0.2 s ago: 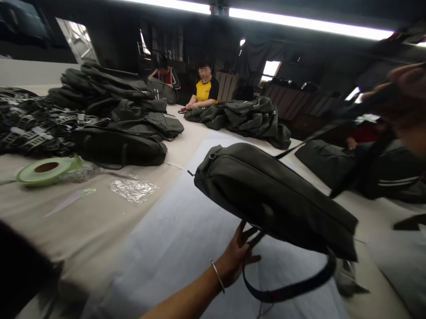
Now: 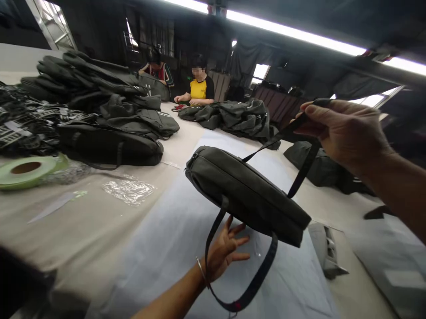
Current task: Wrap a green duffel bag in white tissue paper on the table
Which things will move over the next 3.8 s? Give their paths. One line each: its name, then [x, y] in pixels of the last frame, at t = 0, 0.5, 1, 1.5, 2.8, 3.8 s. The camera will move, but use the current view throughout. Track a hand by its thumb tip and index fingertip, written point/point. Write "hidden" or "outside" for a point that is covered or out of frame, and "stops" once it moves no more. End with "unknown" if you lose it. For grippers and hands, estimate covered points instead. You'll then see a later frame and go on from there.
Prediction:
green duffel bag: [246, 193] [241, 191] [234, 203] [243, 204] [236, 211] [229, 204]
left hand: [235, 243]/[233, 213] [248, 253]/[249, 226] [214, 217]/[231, 222] [219, 199]/[229, 187] [194, 185]/[193, 177] [189, 175]/[191, 179]
right hand: [313, 105]/[304, 105] [368, 87]/[328, 93] [278, 159]/[275, 161] [266, 233]/[254, 236] [289, 175]/[278, 179] [285, 191]/[277, 189]

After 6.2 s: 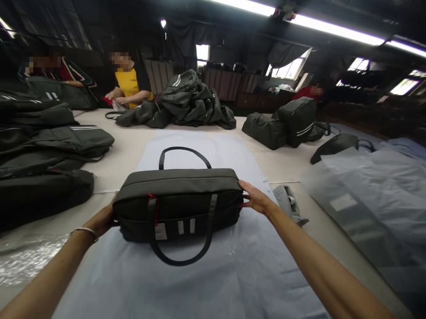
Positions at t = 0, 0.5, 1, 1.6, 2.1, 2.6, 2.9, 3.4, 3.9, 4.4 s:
green duffel bag: [178, 203] [190, 206] [190, 194] [192, 200] [192, 203] [196, 202] [195, 207] [191, 216] [194, 235] [185, 242]
left hand: [124, 192]/[132, 196] [128, 175]/[133, 180] [167, 131]/[178, 143] [179, 233]/[180, 217] [114, 274]/[101, 250] unknown
right hand: [239, 180]/[235, 181] [236, 193]/[239, 178] [200, 193]/[200, 197] [215, 168]/[224, 174] unknown

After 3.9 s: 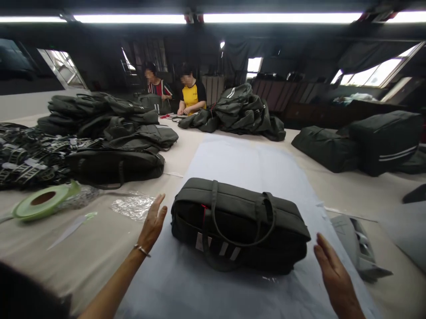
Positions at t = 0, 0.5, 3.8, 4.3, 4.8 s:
green duffel bag: [238, 224] [235, 224] hidden hidden [206, 197]
white tissue paper sheet: [243, 168] [243, 168] [243, 168] [235, 157] [239, 135]
left hand: [172, 203]/[170, 192] [234, 254]/[225, 249] unknown
right hand: [313, 242]/[314, 229] [265, 224]/[243, 208] [257, 159]/[255, 157] [255, 163]/[256, 162] [260, 157]/[263, 157]

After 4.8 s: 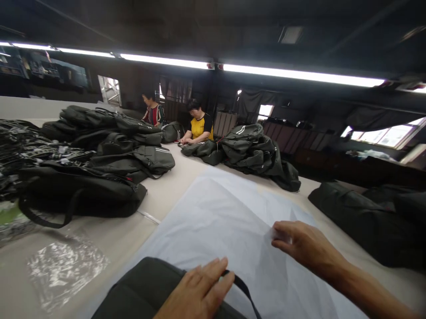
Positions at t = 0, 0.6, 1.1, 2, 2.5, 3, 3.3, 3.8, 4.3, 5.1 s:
green duffel bag: [170, 300] outside outside outside outside outside outside outside outside outside
white tissue paper sheet: [236, 235] outside outside outside outside outside outside outside outside outside
left hand: outside/[233, 275] [164, 233]/[164, 240] outside outside outside outside outside outside outside/[116, 313] outside

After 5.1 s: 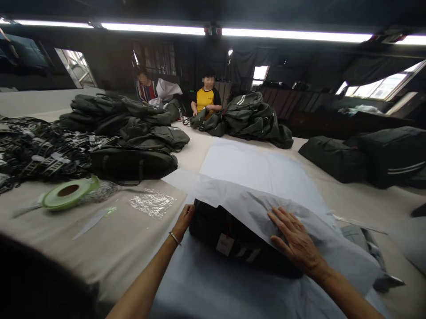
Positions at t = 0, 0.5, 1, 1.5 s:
left hand: [195, 205]/[196, 211] [198, 204]/[196, 208] [215, 228]/[216, 229] [267, 231]/[279, 215]
right hand: [272, 237]/[270, 214] [273, 239]/[271, 215] [273, 243]/[271, 218] [285, 252]/[285, 228]

